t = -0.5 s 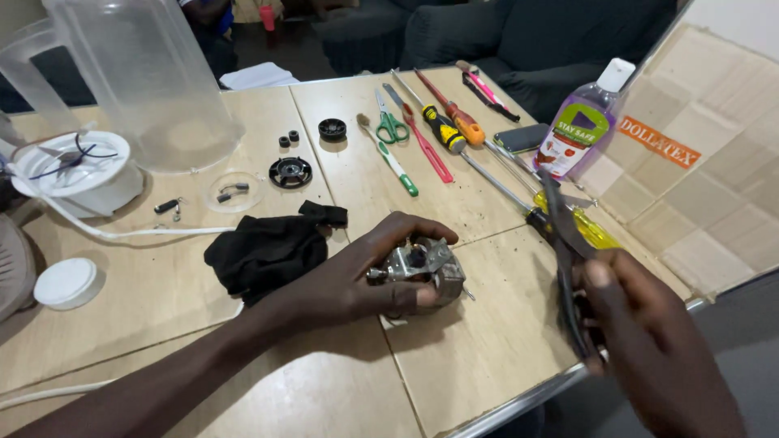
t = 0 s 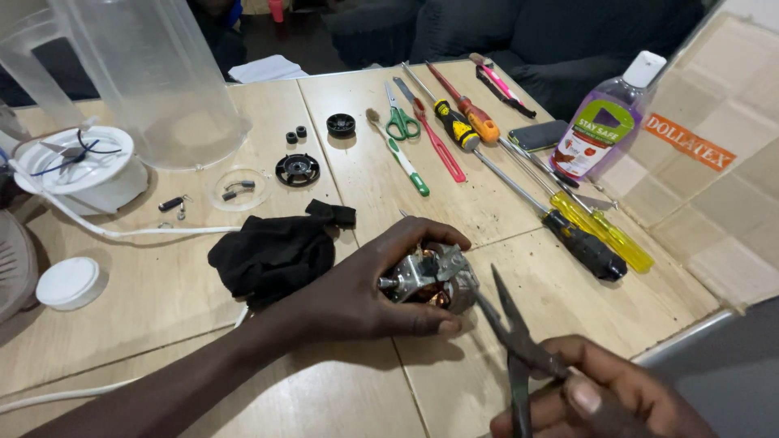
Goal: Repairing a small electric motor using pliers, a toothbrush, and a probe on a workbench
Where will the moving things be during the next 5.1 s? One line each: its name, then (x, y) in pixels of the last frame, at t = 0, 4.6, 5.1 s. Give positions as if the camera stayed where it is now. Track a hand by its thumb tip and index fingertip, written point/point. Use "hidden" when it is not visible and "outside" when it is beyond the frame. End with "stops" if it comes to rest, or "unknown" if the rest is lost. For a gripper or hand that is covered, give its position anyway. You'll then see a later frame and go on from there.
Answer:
left hand: (453, 323)/(465, 248) (448, 314)/(471, 251) (449, 316)/(479, 255)

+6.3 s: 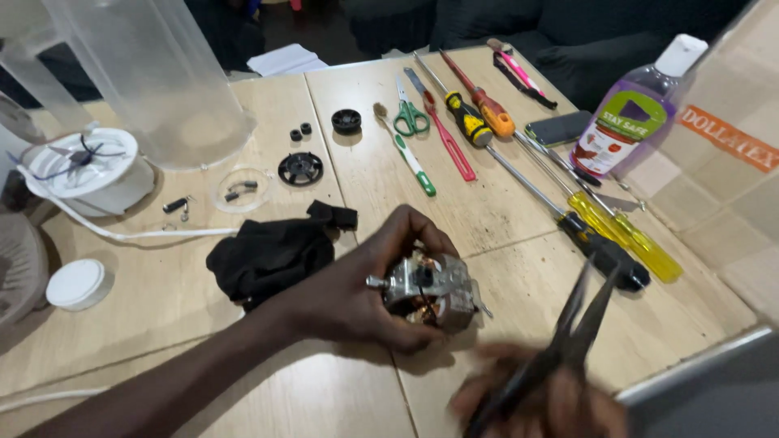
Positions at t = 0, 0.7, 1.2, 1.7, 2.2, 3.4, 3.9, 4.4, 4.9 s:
small metal electric motor: (430, 291) (408, 252) (424, 249) (421, 237) (420, 248) stops
black needle-nose pliers: (533, 316) (594, 285) (597, 289) (571, 306) (550, 314) (548, 289) stops
left hand: (436, 339)/(434, 257) (445, 295)/(402, 220) (460, 295)/(437, 216) (456, 288)/(429, 209) (449, 299)/(437, 219) (444, 306)/(441, 225) (442, 305)/(440, 227) (442, 306)/(441, 226) (442, 305)/(452, 223)

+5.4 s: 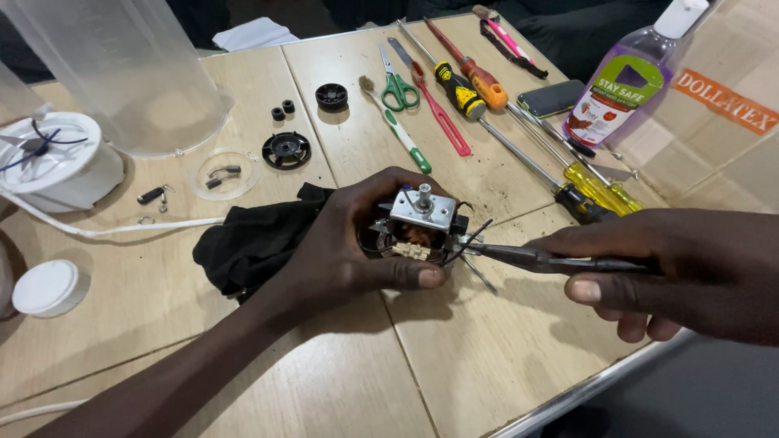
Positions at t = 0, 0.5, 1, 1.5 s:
black needle-nose pliers: (544, 262) (547, 262) (551, 266) (547, 278)
right hand: (573, 287)/(519, 261) (581, 289)/(519, 266) (554, 295)/(578, 318) (553, 302)/(604, 340)

